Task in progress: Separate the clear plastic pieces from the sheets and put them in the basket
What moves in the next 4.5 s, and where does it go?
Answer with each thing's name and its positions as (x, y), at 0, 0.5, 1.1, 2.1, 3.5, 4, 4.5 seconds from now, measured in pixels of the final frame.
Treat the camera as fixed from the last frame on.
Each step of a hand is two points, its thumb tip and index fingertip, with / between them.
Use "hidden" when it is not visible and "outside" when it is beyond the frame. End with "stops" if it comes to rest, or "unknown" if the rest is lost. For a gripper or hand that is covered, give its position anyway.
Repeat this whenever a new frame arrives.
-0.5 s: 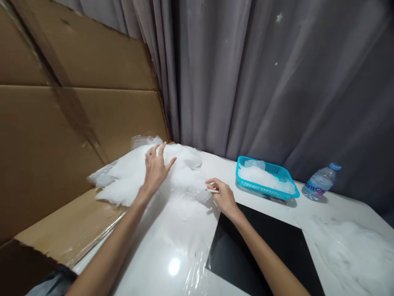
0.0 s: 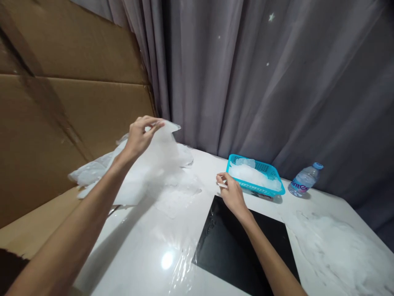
white craft knife: (223, 186) (218, 190) (310, 184) (268, 185) hidden hidden (282, 203)
clear molded plastic sheet: (157, 160) (194, 176) (240, 197) (236, 208) (241, 207) (277, 203) (249, 238)
left hand: (163, 123)/(164, 123) (224, 138)/(223, 140) (224, 132)/(218, 143) (229, 165)/(227, 163) (251, 162)/(248, 166) (243, 153)/(242, 170) (228, 194)/(222, 192)
right hand: (218, 176)/(215, 178) (201, 183)/(207, 171) (266, 175)/(270, 188) (260, 185)/(262, 191) unknown

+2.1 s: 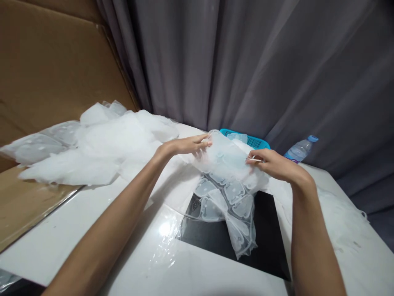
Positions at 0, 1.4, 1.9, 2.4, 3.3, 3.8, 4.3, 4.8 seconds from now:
white craft knife: (257, 160) hidden hidden (269, 178) (246, 220) (250, 275) (225, 207) (238, 198)
clear molded plastic sheet: (222, 185) (225, 184) (270, 177) (234, 212) (233, 215) (233, 218) (226, 229) (225, 228)
left hand: (214, 140)/(212, 138) (240, 131)/(235, 137) (228, 105)/(225, 135) (213, 172)/(207, 170) (210, 209)/(206, 209) (204, 204)/(195, 212) (189, 237)/(196, 231) (205, 214)/(216, 191)

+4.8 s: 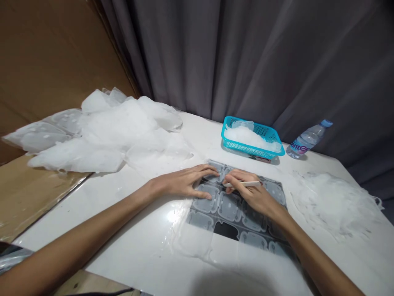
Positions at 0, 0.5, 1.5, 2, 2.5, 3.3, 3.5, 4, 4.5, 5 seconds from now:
white craft knife: (245, 183) (233, 188) (225, 182) (233, 184) (245, 187) (277, 198) (290, 203) (316, 213) (337, 221) (250, 218)
left hand: (211, 199)/(221, 177) (210, 199)/(221, 174) (210, 196)/(218, 171) (209, 196)/(219, 175) (209, 196)/(218, 177) (206, 193)/(214, 176) (205, 194)/(216, 174) (205, 193)/(217, 174) (207, 192)/(214, 177) (211, 189)/(216, 167)
right hand: (227, 179)/(227, 189) (215, 185)/(214, 186) (208, 183)/(209, 188) (215, 184)/(216, 189) (228, 188)/(228, 192) (258, 196)/(258, 201) (268, 200)/(268, 205) (290, 208)/(290, 213) (298, 203)/(295, 203) (241, 201)/(240, 197)

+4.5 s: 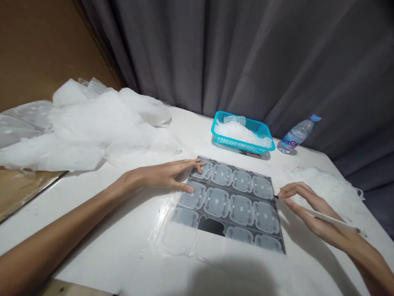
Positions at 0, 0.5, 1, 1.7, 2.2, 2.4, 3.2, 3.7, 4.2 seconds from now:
white craft knife: (320, 215) (238, 216) (232, 225) (275, 209) (269, 204) (262, 203) (258, 209) (271, 204) (270, 208)
clear molded plastic sheet: (221, 210) (221, 210) (219, 217) (217, 216) (217, 215) (217, 217) (218, 218) (221, 215) (225, 217)
clear plastic strip: hidden (232, 175) (233, 174) (233, 172) (231, 171) (231, 169) (226, 162) (227, 169) (222, 171)
left hand: (194, 191)/(202, 175) (198, 187)/(205, 164) (214, 203)/(222, 177) (206, 202)/(218, 171) (216, 187)/(216, 176) (253, 189)/(257, 179) (254, 191)/(244, 193) (245, 167)/(247, 163) (196, 167)/(181, 170)
right hand: (285, 199)/(282, 199) (230, 199)/(229, 195) (227, 205)/(228, 211) (268, 202)/(270, 208) (268, 197)/(273, 203) (263, 191)/(262, 195) (257, 189)/(250, 190) (263, 192)/(262, 194) (257, 198)/(265, 206)

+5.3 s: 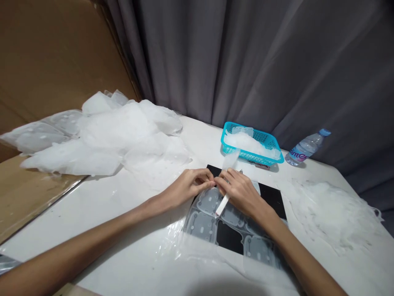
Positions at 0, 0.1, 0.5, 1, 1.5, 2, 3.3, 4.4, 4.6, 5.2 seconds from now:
white craft knife: (223, 203) (225, 202) (253, 185) (341, 165) outside (263, 185) (238, 195) (288, 205) (298, 208) (291, 218)
clear molded plastic sheet: (234, 230) (235, 231) (237, 228) (214, 201) (191, 182) (214, 206) (209, 212) (230, 211) stops
clear plastic strip: (235, 167) (238, 170) (243, 174) (283, 162) (326, 179) (270, 197) hidden hidden hidden hidden
left hand: (217, 181)/(214, 187) (218, 183)/(216, 189) (216, 182)/(216, 186) (196, 144)/(191, 144) (188, 134)/(182, 139) (220, 190)/(223, 175) (217, 191)/(211, 189) (249, 222)/(256, 208) (252, 230)/(258, 212) (252, 233)/(260, 209)
right hand: (219, 182)/(216, 184) (221, 180)/(219, 183) (247, 165)/(241, 169) (322, 140)/(310, 143) outside/(382, 139) (260, 188)/(266, 178) (226, 191)/(230, 190) (283, 183)/(271, 192) (285, 192)/(269, 202) (267, 212)/(266, 214)

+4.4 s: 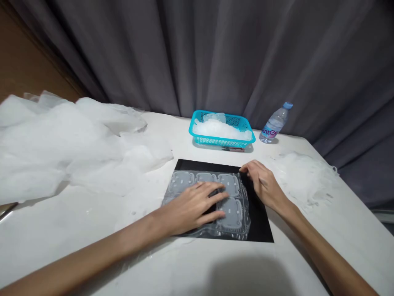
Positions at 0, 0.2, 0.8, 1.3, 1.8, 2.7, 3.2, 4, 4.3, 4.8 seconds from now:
white craft knife: (254, 187) (264, 187) (260, 197) (258, 199) (256, 209) (264, 187) (253, 190) (262, 191) (247, 204) (232, 205)
small clear plastic piece: (229, 185) (229, 185) (229, 185) (229, 185) (229, 185) (216, 188) (216, 195) (215, 195) (209, 198) (212, 202)
left hand: (222, 213)/(229, 196) (227, 219)/(233, 200) (226, 222)/(233, 196) (225, 222)/(233, 196) (225, 222)/(230, 196) (221, 193)/(221, 183) (221, 194)/(222, 196) (222, 195)/(219, 196) (222, 193)/(216, 192) (221, 193)/(223, 201)
right hand: (249, 166)/(242, 178) (250, 175)/(240, 188) (238, 198)/(238, 201) (236, 198)/(235, 200) (237, 201)/(230, 196) (237, 185)/(227, 184) (234, 192)/(226, 191) (240, 190)/(235, 190) (242, 189)/(229, 177) (233, 155)/(231, 151)

